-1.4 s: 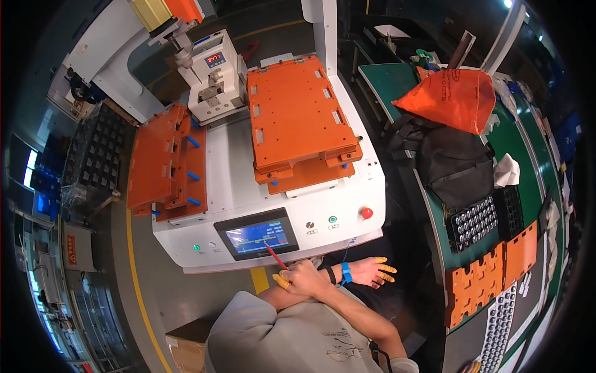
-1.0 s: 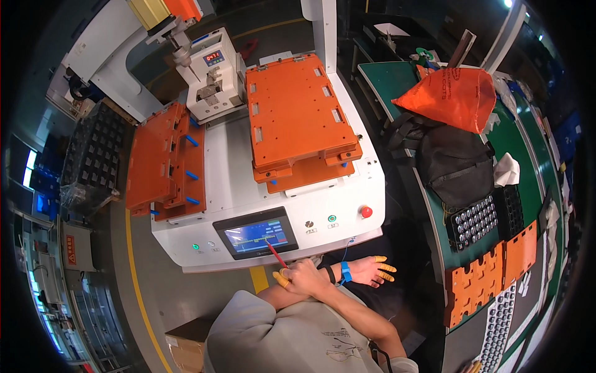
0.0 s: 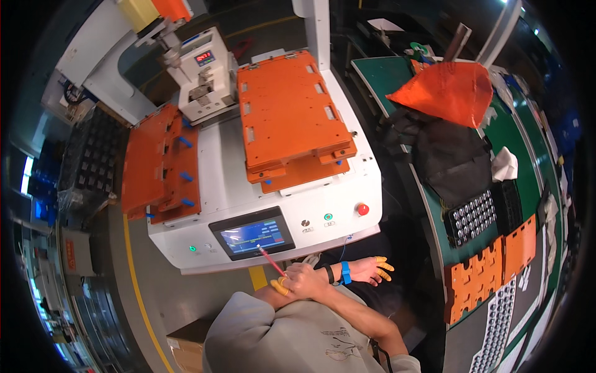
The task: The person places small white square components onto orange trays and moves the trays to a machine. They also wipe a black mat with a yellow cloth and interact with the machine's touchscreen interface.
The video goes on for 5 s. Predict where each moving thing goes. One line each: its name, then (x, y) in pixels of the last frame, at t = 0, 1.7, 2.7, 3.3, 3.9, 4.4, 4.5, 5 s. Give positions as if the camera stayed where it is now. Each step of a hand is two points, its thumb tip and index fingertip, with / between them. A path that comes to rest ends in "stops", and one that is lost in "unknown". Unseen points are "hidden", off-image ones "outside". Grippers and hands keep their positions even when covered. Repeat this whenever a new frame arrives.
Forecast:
red stylus pen: (272, 262) (273, 255) (251, 243) (227, 160) (230, 159) (230, 159) (230, 159) hidden
left hand: (385, 259)/(392, 270) (377, 274)/(376, 272) (382, 273)/(379, 272) (389, 274)/(389, 267) (385, 270)/(387, 265) (378, 269)/(378, 267) stops
right hand: (276, 286)/(287, 284) (272, 278)/(286, 280) (256, 270)/(265, 265) (227, 191)/(234, 177) (217, 265)/(206, 254) (216, 275)/(205, 265) (225, 278)/(217, 268) (273, 303)/(284, 297)

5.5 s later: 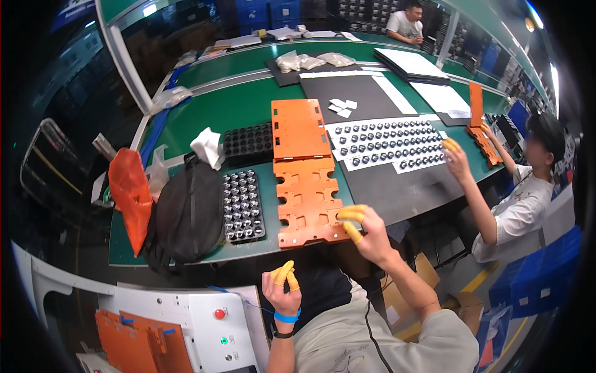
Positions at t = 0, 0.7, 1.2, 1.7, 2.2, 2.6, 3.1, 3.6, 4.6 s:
bunch of small white square components: (343, 107) (343, 107) (334, 109) (332, 105) (341, 92) (325, 73) (313, 168) (313, 179) (304, 183)
left hand: (289, 271)/(290, 265) (341, 203)/(331, 181) (341, 205)/(330, 182) (342, 204)/(330, 181) (341, 203)/(331, 182) (338, 187)/(320, 164) (300, 150)/(319, 144) (305, 164)/(315, 157) (295, 168)/(306, 161)
right hand: (345, 226)/(344, 217) (357, 139)/(361, 125) (331, 112)/(338, 100) (334, 107)/(336, 107) (342, 93)/(344, 91) (325, 79)/(325, 73) (327, 174)/(317, 158) (343, 109)/(345, 99) (348, 115)/(339, 108)

